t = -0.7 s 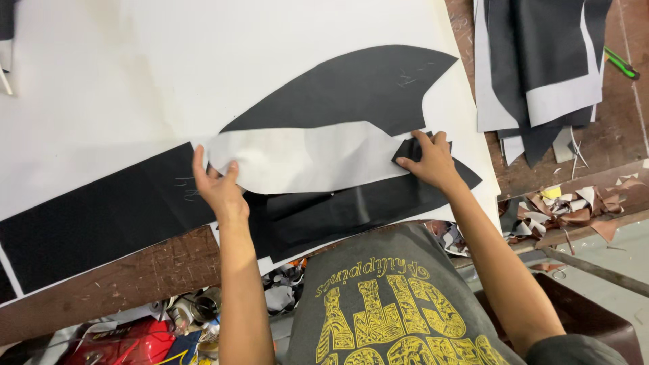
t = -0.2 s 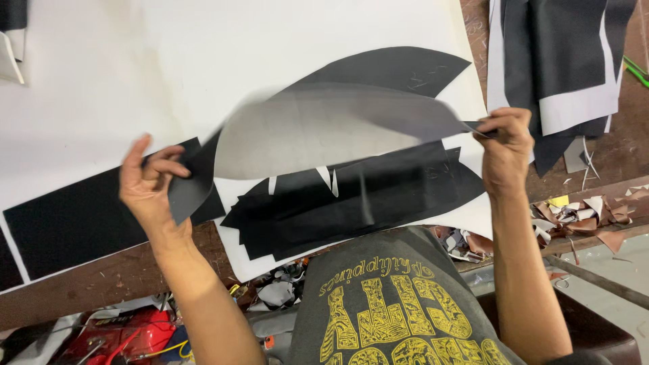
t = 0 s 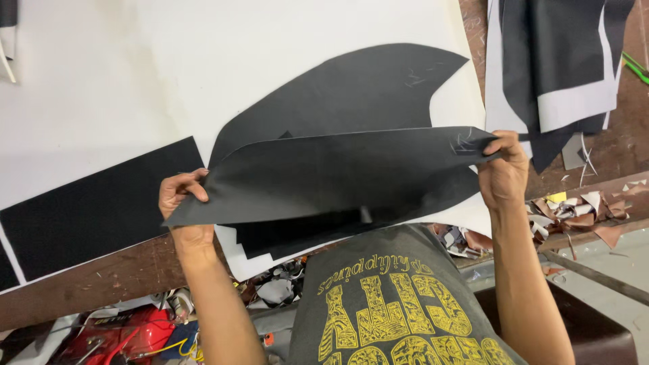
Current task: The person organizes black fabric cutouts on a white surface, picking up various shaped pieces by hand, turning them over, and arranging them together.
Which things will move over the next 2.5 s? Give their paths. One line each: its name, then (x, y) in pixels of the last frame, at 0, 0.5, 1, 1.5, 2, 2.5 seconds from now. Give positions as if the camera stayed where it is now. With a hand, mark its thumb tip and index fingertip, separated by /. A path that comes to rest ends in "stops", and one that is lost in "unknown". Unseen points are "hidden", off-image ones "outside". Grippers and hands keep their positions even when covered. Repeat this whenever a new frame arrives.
long curved black fabric cutout with white backing: (327, 176) (395, 111) (581, 47) (545, 42) stops
long rectangular black fabric strip: (340, 224) (340, 224) (340, 224) (411, 171) (378, 133) (430, 77)
left hand: (195, 179)/(191, 172) (271, 59)/(274, 40) outside (292, 166)/(261, 149) (310, 109)/(306, 100) (186, 6)/outside
right hand: (482, 156)/(493, 150) (557, 149)/(551, 143) (570, 174)/(582, 163) (447, 154)/(446, 144) (344, 192)/(332, 165) (424, 174)/(413, 169)

